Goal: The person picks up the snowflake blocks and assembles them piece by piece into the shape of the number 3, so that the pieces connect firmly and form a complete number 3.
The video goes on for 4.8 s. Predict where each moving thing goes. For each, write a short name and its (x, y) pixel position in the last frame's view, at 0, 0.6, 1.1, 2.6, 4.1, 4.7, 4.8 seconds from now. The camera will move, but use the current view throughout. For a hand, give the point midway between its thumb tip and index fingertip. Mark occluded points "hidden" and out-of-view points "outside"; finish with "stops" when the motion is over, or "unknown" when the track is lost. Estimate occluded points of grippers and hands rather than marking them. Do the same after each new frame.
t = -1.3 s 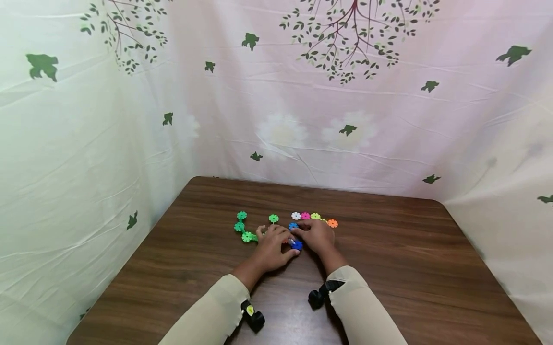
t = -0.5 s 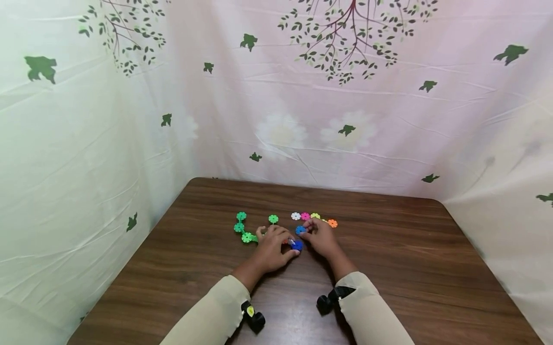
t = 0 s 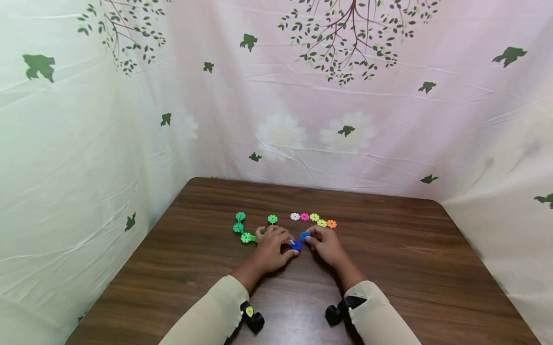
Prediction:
light blue snowflake block: (305, 236) (306, 240) (305, 241) (301, 244) stops
right hand: (310, 239) (312, 245) (311, 246) (314, 240) (327, 223) (325, 227) (324, 227)

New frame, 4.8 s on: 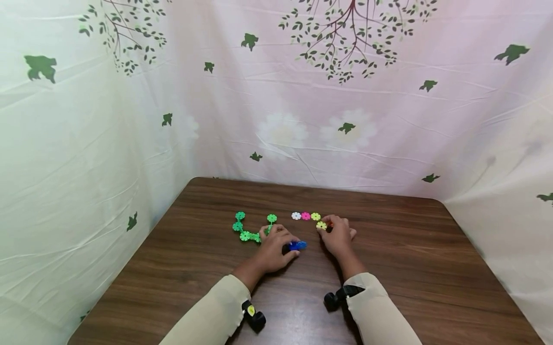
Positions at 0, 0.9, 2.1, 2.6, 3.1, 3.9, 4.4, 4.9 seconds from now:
yellow snowflake block: (321, 225) (318, 228) (313, 238) (311, 242) (310, 246) (310, 247) stops
right hand: (325, 227) (320, 228) (315, 240) (314, 244) (311, 247) (310, 250) (309, 248) (316, 236)

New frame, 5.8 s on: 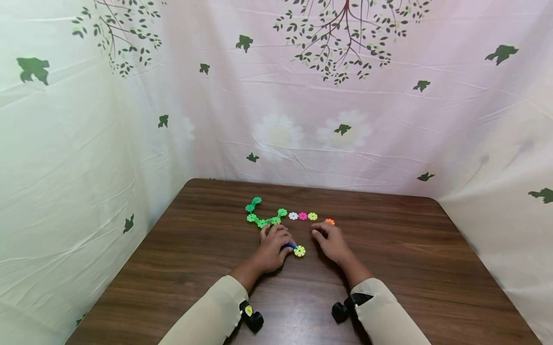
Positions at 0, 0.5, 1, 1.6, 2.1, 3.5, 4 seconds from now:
yellow snowflake block: (313, 217) (313, 217) (313, 217) (311, 216) (314, 220) (309, 241) (308, 244)
right hand: (316, 230) (317, 223) (317, 217) (315, 218) (318, 220) (313, 246) (312, 251)

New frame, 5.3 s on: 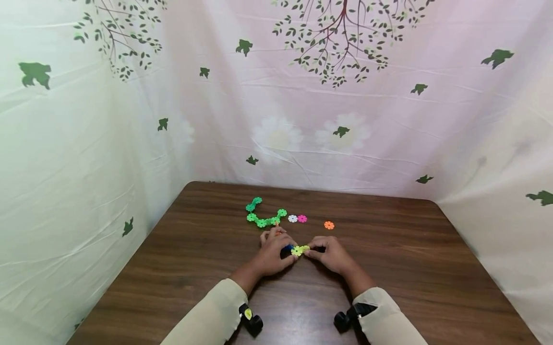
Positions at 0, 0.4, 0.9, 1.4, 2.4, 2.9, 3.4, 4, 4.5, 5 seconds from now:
pink snowflake block: (302, 218) (302, 218) (302, 218) (302, 218) (302, 218) (304, 220) (306, 223) (307, 226) (311, 233) (311, 240)
left hand: (301, 255) (301, 254) (303, 252) (303, 250) (308, 251) (307, 250) (305, 249) (299, 238) stops
right hand: (308, 254) (308, 256) (311, 245) (310, 229) (306, 218) (308, 221) (310, 226) (313, 230) (316, 238) (314, 240)

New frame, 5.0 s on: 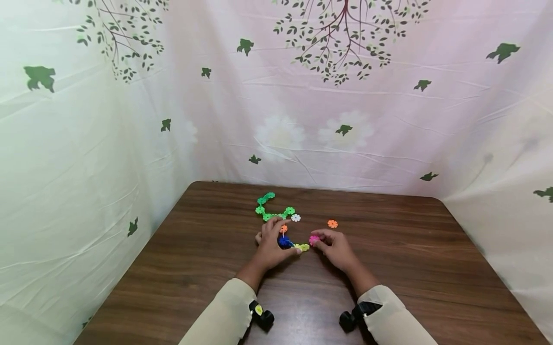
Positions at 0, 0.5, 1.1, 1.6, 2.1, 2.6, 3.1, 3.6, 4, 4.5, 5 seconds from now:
pink snowflake block: (314, 240) (315, 242) (315, 246) (314, 248) (312, 247) (312, 248) stops
left hand: (300, 236) (303, 242) (306, 252) stops
right hand: (316, 240) (317, 245) (317, 248) (315, 250) (313, 252) (313, 253) (313, 254) (326, 236) (333, 226) (335, 226) (331, 231)

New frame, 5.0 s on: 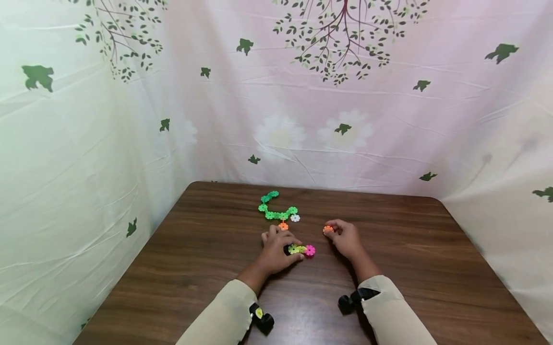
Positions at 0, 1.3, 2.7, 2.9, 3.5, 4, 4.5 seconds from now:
orange snowflake block: (327, 229) (316, 244) (315, 245) (315, 244) (316, 245) hidden hidden
left hand: (308, 252) (311, 254) (312, 254) (311, 247) (285, 226) stops
right hand: (331, 231) (322, 247) (319, 247) (319, 244) (321, 233) (295, 237) (288, 236)

